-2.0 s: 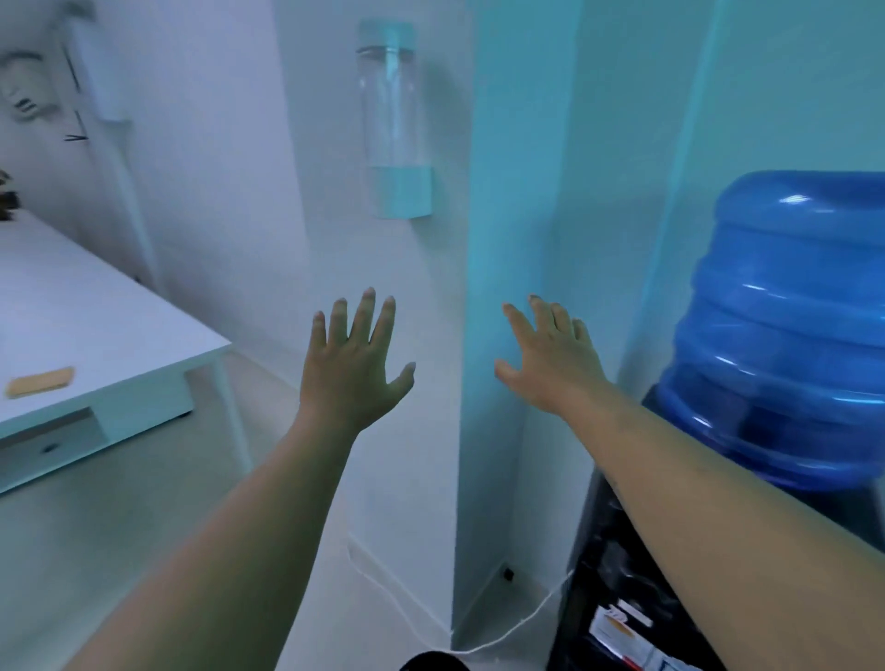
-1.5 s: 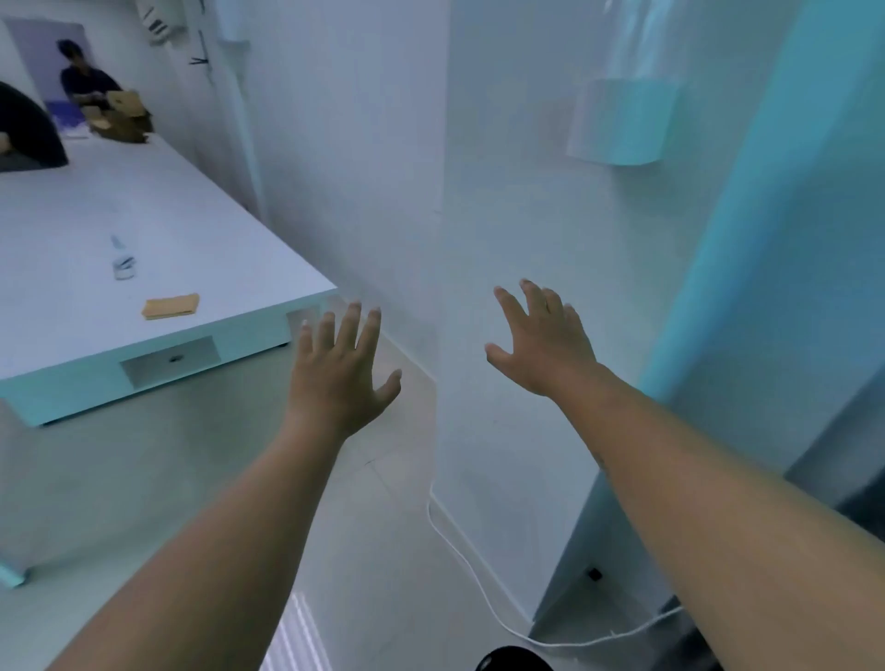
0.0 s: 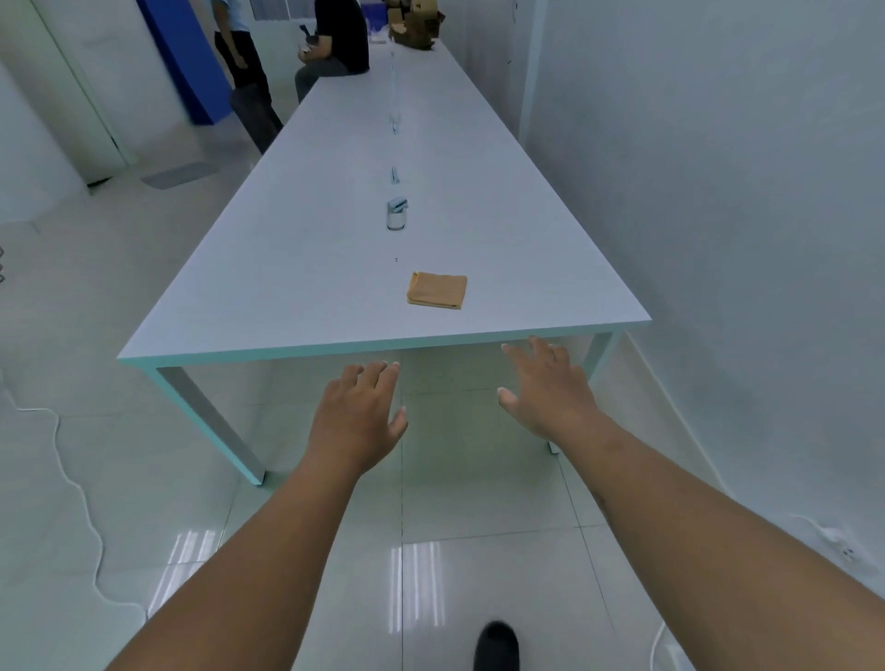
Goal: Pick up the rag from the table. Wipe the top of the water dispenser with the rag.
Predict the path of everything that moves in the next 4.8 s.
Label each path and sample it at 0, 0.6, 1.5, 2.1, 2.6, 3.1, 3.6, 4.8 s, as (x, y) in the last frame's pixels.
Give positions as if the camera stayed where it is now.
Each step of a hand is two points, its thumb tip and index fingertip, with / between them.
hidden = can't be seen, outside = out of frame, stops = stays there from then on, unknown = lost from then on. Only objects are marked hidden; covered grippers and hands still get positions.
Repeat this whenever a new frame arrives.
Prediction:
yellow rag: (437, 289) (437, 289) (437, 289) (431, 302) (436, 286) (484, 281) (600, 325) hidden
left hand: (398, 418)/(387, 375) (409, 334)/(407, 315) (408, 324)/(413, 314) (398, 331)/(405, 321) (413, 279)/(415, 278) (464, 255)/(462, 258) (585, 285)/(583, 292) unknown
right hand: (501, 385)/(509, 339) (478, 326)/(481, 308) (467, 313)/(457, 305) (475, 345)/(462, 331) (454, 287)/(452, 289) (514, 253)/(512, 260) (647, 306)/(643, 313) unknown

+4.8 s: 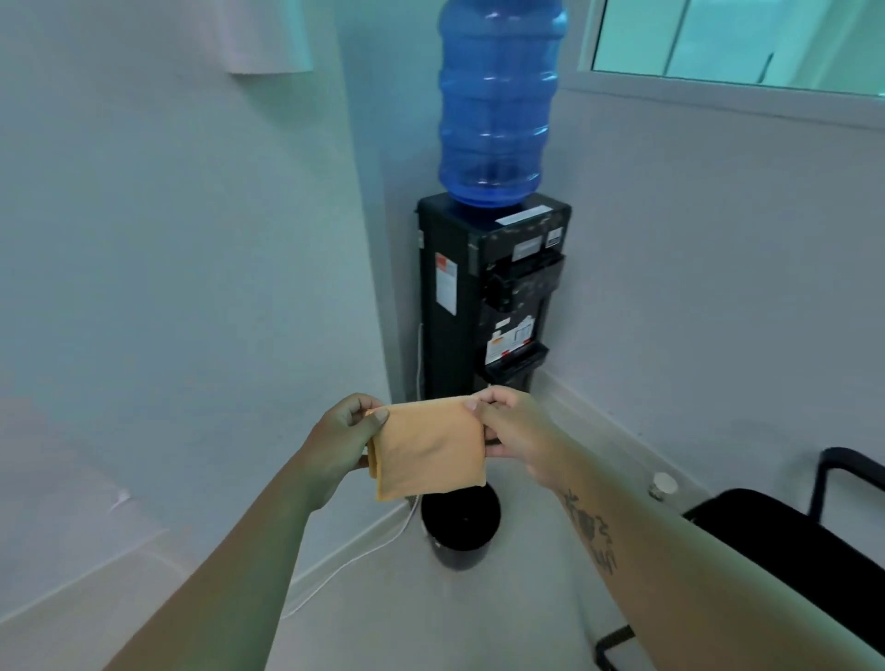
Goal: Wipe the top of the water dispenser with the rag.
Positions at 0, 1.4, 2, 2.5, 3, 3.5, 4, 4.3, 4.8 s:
yellow rag: (429, 447) (490, 222) (483, 229) (485, 230) (484, 229) (490, 221) (495, 213) stops
left hand: (380, 408)/(387, 419) (467, 200)/(464, 201) (498, 209)/(472, 205) (501, 207)/(472, 204) (505, 204)/(474, 202) unknown
right hand: (471, 403)/(465, 410) (514, 202)/(515, 203) (529, 208)/(524, 202) (531, 205)/(525, 200) (529, 207)/(522, 197) (529, 208)/(520, 196) (536, 204)/(534, 213) (545, 207)/(550, 219) (544, 207)/(549, 219)

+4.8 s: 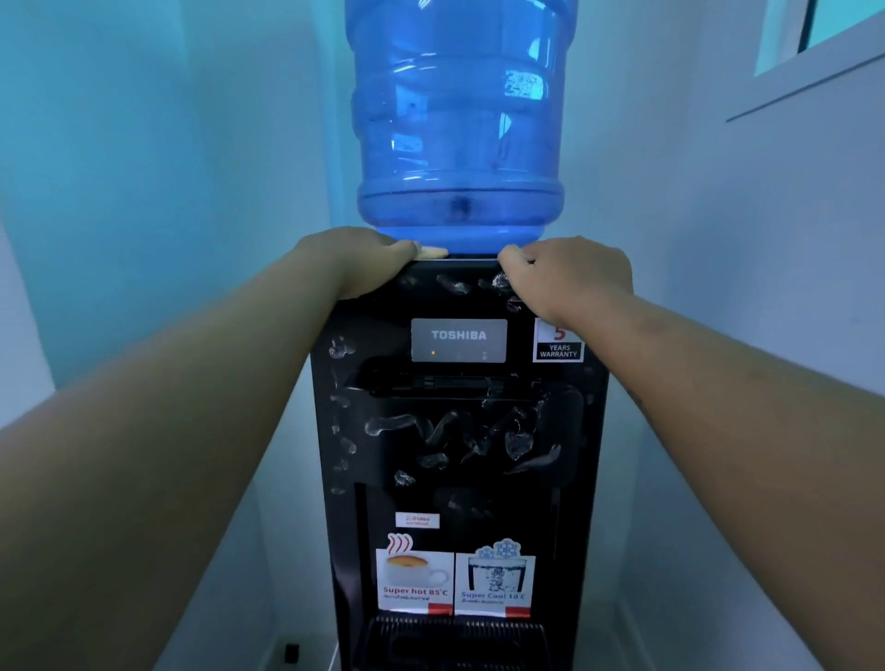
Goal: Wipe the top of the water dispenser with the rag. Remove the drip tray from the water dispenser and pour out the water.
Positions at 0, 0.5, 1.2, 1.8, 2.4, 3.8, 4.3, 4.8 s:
yellow rag: (430, 252) (432, 251) (366, 256) stops
black slotted drip tray grille: (454, 643) (454, 643) (454, 643) (455, 648) (453, 645) (435, 495) (481, 306) (491, 251)
left hand: (417, 238)/(409, 247) (410, 237)/(386, 262) (384, 638)/(365, 559) outside/(410, 636) outside/(406, 640) (298, 482)/(321, 508) (359, 315)/(368, 329) (445, 237)/(451, 240)
right hand: (521, 248)/(548, 286) (511, 243)/(532, 275) (554, 593)/(581, 542) outside/(509, 647) outside/(504, 647) (539, 549)/(545, 504) (570, 330)/(570, 313) (544, 240)/(572, 276)

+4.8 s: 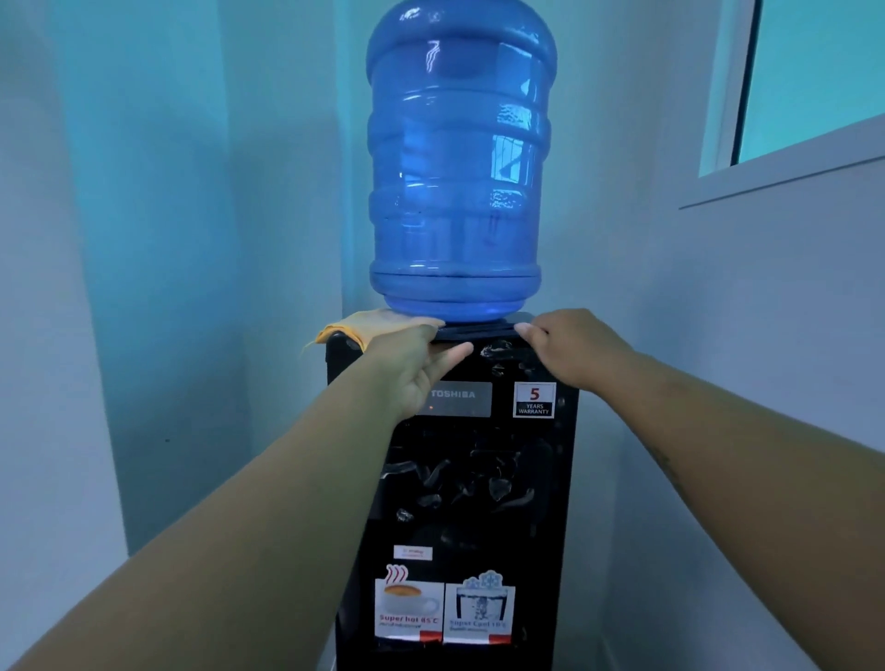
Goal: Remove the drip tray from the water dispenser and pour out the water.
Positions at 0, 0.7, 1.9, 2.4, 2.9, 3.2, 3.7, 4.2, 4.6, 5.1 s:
black drip tray: outside outside outside outside outside (446, 669) outside outside outside outside
left hand: (444, 323)/(449, 321) (380, 317)/(379, 337) (341, 633)/(334, 655) (358, 652)/outside (353, 646)/outside (356, 636)/outside (324, 635)/outside outside outside outside
right hand: (522, 323)/(543, 354) (505, 320)/(519, 354) (539, 616)/(548, 647) (527, 641)/outside (531, 646)/outside (530, 629)/(517, 661) (534, 629)/(516, 666) outside outside outside

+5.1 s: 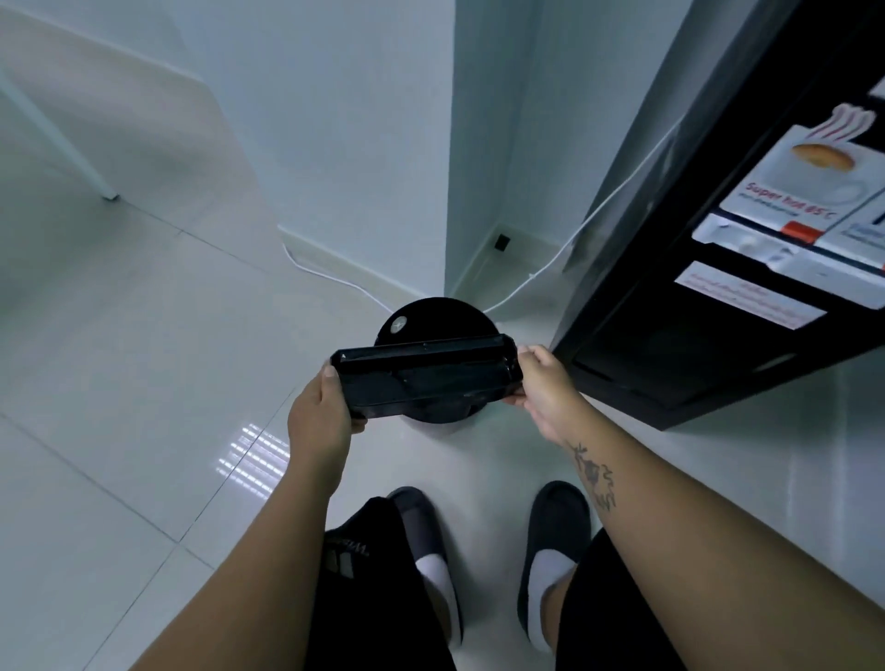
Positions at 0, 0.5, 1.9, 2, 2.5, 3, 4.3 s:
black drip tray: (426, 376) (419, 383) (433, 359) (433, 348) (437, 349) (434, 342) (423, 347)
left hand: (324, 366)/(358, 373) (334, 367)/(361, 386) (374, 336)/(362, 378) (373, 330)/(359, 375) (377, 329)/(366, 367) (373, 328)/(372, 365) (357, 346)/(352, 371)
right hand: (521, 349)/(505, 358) (499, 362)/(482, 368) (498, 342)/(493, 375) (500, 335)/(496, 369) (506, 330)/(500, 362) (501, 321)/(510, 336) (489, 320)/(496, 321)

